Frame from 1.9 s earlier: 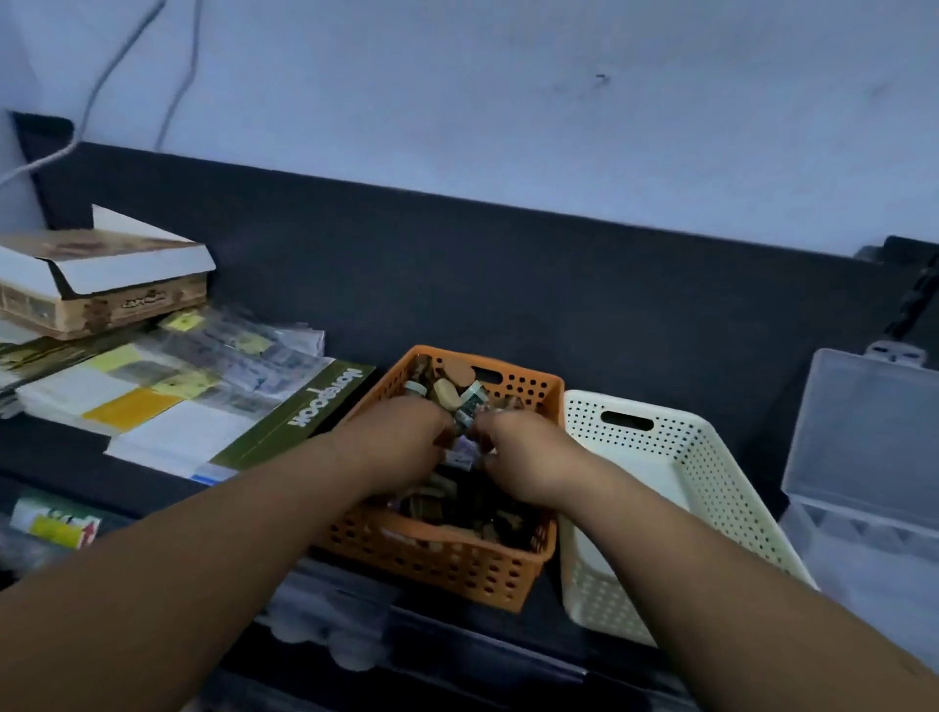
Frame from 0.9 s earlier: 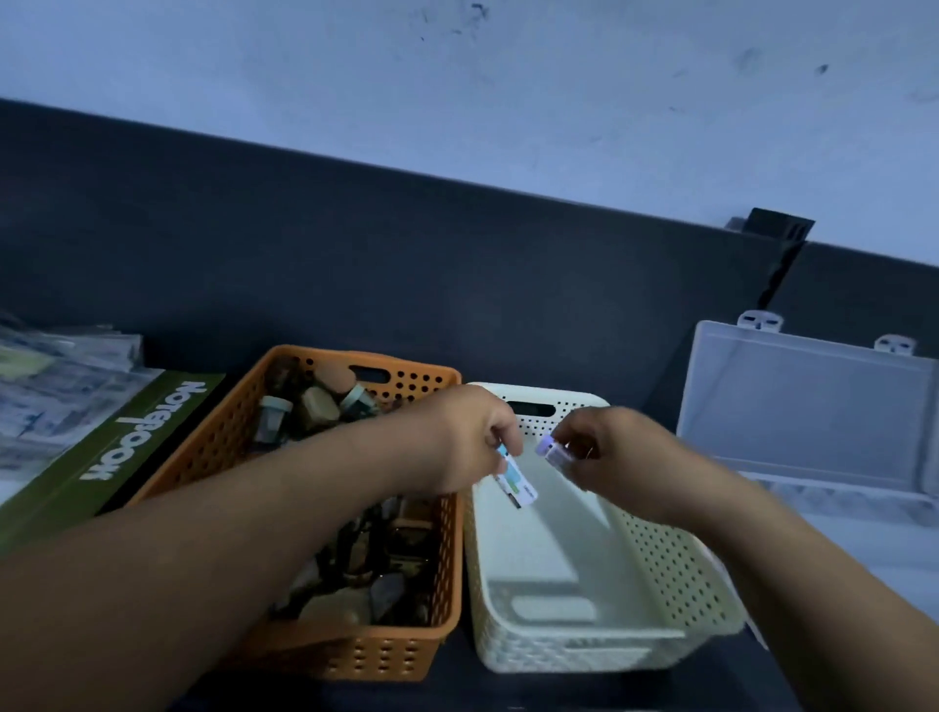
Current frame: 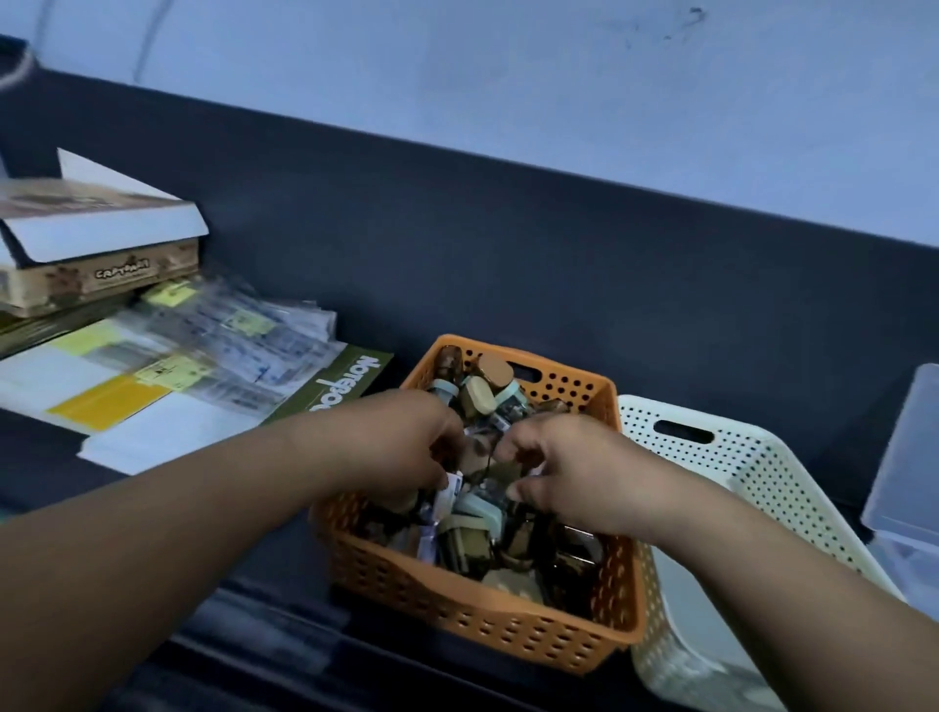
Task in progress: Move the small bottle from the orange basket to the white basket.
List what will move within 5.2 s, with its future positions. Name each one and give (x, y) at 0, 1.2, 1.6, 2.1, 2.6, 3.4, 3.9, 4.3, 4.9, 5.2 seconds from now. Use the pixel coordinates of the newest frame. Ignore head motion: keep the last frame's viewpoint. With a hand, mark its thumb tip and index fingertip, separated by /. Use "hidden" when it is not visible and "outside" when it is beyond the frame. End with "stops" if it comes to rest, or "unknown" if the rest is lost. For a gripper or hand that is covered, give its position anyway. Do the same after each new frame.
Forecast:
orange eraser in white sleeve: (446, 496) (475, 429) (498, 419) (680, 502) (699, 533) stops
orange eraser in white sleeve: hidden (526, 486) (540, 443) (756, 526) hidden hidden (742, 547) stops
small sleeved eraser: hidden hidden hidden hidden hidden hidden hidden hidden (513, 425) (516, 405)
left hand: (447, 480)/(468, 458) (484, 420)/(492, 411) (500, 410)/(509, 401) (698, 465)/(705, 448) (495, 412)/(504, 397) (439, 401)/(453, 360) (438, 425)/(451, 376) (432, 413)/(445, 366) (426, 413)/(444, 367) (430, 420)/(440, 363)
right hand: (503, 483)/(495, 461) (544, 480)/(523, 468) (557, 432)/(557, 441) (778, 477)/(778, 490) (562, 427)/(560, 425) (525, 429)/(520, 420) (685, 424)/(688, 411) (518, 436)/(498, 423) (517, 441)/(497, 438) (528, 411)/(530, 405)

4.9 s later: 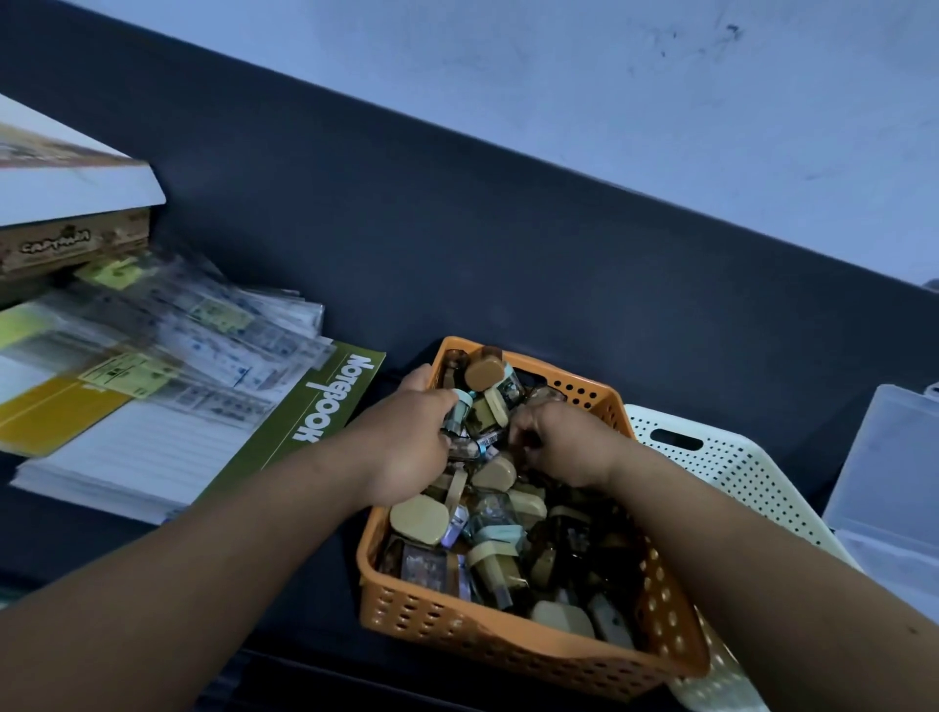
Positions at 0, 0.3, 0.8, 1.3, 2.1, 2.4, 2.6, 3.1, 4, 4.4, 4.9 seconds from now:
small sleeved eraser: (525, 436) (541, 420) (701, 513) (701, 513) (701, 513) hidden hidden hidden hidden hidden hidden
blue eraser in white sleeve: (542, 469) (542, 469) (542, 469) (537, 470) (692, 436) hidden hidden hidden hidden hidden hidden
blue eraser in white sleeve: (492, 444) (492, 444) (492, 444) (492, 444) (492, 444) (476, 447) (466, 449) (463, 447) (691, 516) hidden hidden
left hand: (447, 428)/(460, 376) (452, 435)/(456, 372) (467, 435)/(474, 390) (458, 431)/(457, 366) (453, 439)/(463, 381) (453, 435)/(450, 362) (451, 435)/(446, 361) (448, 436)/(439, 359) (450, 440)/(449, 362) (450, 433)/(452, 362) (449, 436)/(444, 359)
right hand: (527, 452)/(505, 448) (549, 425)/(553, 420) (655, 436)/(657, 418) (559, 471)/(515, 452) (689, 423)/(683, 409) (527, 434)/(502, 426) (521, 450)/(466, 428) (509, 471)/(467, 448) (668, 428)/(668, 413) (544, 476)/(517, 464) (543, 481)/(510, 471)

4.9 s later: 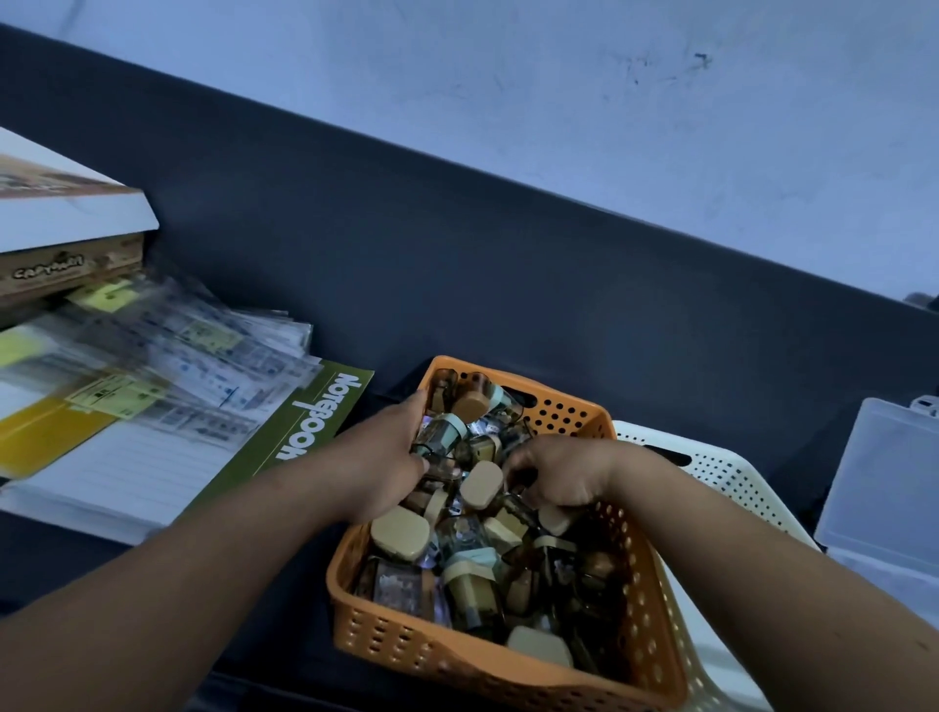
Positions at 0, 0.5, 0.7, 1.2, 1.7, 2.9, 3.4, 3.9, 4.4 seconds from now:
bunch of purple sleeved erasers: hidden (522, 491) (525, 476) (684, 449) hidden hidden hidden hidden hidden
purple eraser in white sleeve: hidden hidden hidden hidden hidden (430, 441) (429, 446) (432, 449) (451, 451)
left hand: (430, 454)/(427, 376) (429, 452)/(429, 377) (426, 452)/(430, 378) (437, 452)/(467, 400) (419, 447)/(451, 388) (417, 447)/(437, 377) (423, 446)/(433, 376) (414, 449)/(432, 377) (412, 450)/(432, 380)
right hand: (528, 498)/(496, 488) (526, 503)/(502, 489) (528, 473)/(522, 462) (699, 434)/(692, 436) (463, 434)/(442, 407) (464, 478)/(424, 415) (460, 484)/(422, 425) (463, 485)/(425, 424) (461, 484)/(438, 451)

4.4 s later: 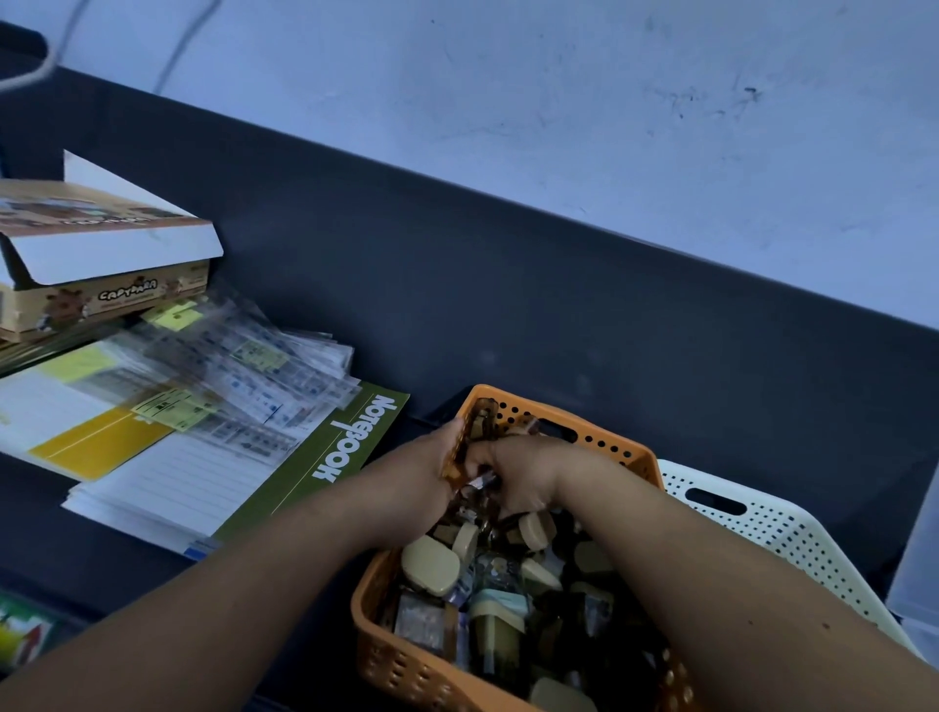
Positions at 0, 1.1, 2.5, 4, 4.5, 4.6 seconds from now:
blue eraser in white sleeve: hidden (524, 493) (499, 490) hidden hidden hidden
bunch of purple and orange erasers: hidden hidden hidden (540, 475) (523, 464) (521, 462)
right hand: (491, 515)/(469, 479) (598, 459)/(585, 464) (506, 504)/(493, 467) (594, 498)/(586, 460) (548, 469)/(536, 474) (546, 467)/(539, 482)

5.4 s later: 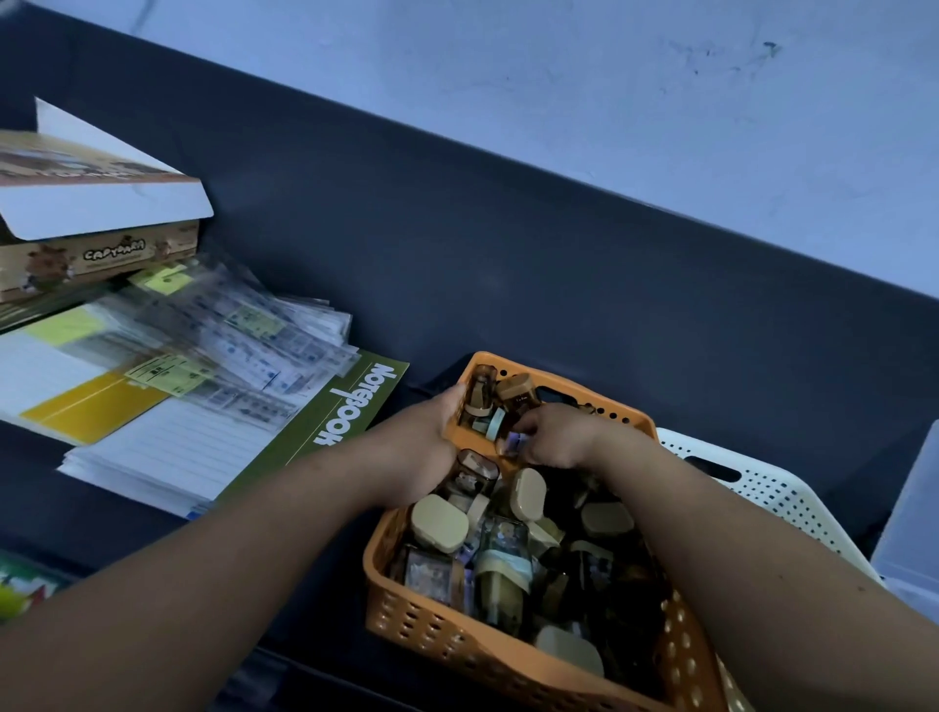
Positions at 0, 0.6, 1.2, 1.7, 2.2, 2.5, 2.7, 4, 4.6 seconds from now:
orange perforated basket: (540, 540) (537, 543) (521, 537) (529, 541) stops
bunch of purple and orange erasers: (515, 442) (512, 446) (729, 461) hidden hidden hidden hidden hidden hidden
blue eraser in white sleeve: hidden hidden hidden hidden hidden hidden (481, 475) (471, 492) (541, 446)
left hand: (446, 441)/(466, 371) (455, 438)/(472, 373) (455, 443)/(479, 376) (461, 445)/(501, 388) (446, 441)/(473, 375) (446, 436)/(470, 371) (447, 435)/(472, 374) (441, 443)/(467, 377) (442, 446)/(480, 377)
right hand: (515, 448)/(511, 443) (515, 452)/(508, 439) (718, 470)/(726, 487) (482, 512)/(451, 464) (477, 514)/(458, 459) (561, 446)/(522, 402) (518, 447)/(502, 397) (484, 493)/(471, 480) (533, 453)/(557, 444)

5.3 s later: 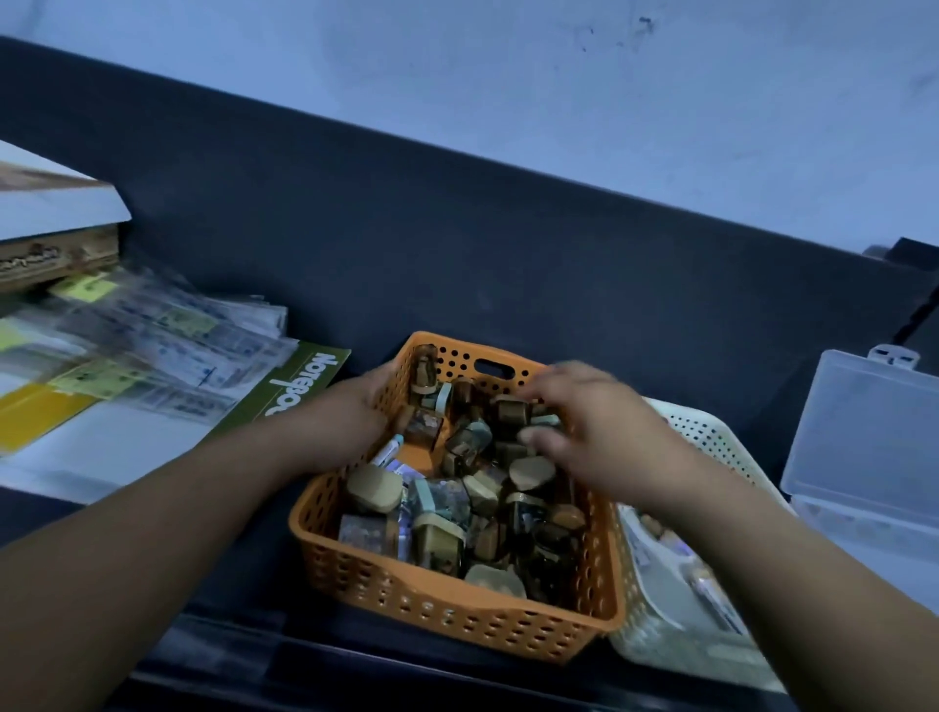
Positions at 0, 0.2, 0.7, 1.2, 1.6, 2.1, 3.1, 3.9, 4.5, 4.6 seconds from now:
bunch of purple and orange erasers: hidden hidden hidden (390, 486) (390, 486) (390, 486) (401, 481) (646, 412) hidden hidden
small bottle with beige oval lid: (374, 487) (372, 488) (395, 445) hidden hidden hidden hidden hidden hidden hidden
left hand: (386, 417)/(433, 355) (382, 422)/(425, 360) (389, 406)/(410, 357) (382, 408)/(404, 354) (381, 408)/(411, 351) (378, 413)/(412, 354) (389, 413)/(408, 352) (388, 413)/(418, 353) (392, 413)/(415, 353) (385, 418)/(409, 355)
right hand: (517, 429)/(509, 384) (394, 539)/(364, 467) (388, 502)/(372, 478) (415, 447)/(406, 424) (426, 543)/(413, 505) (443, 474)/(452, 485) (411, 508)/(407, 468) (636, 416)/(634, 414) (429, 526)/(391, 478) (427, 549)/(377, 501)

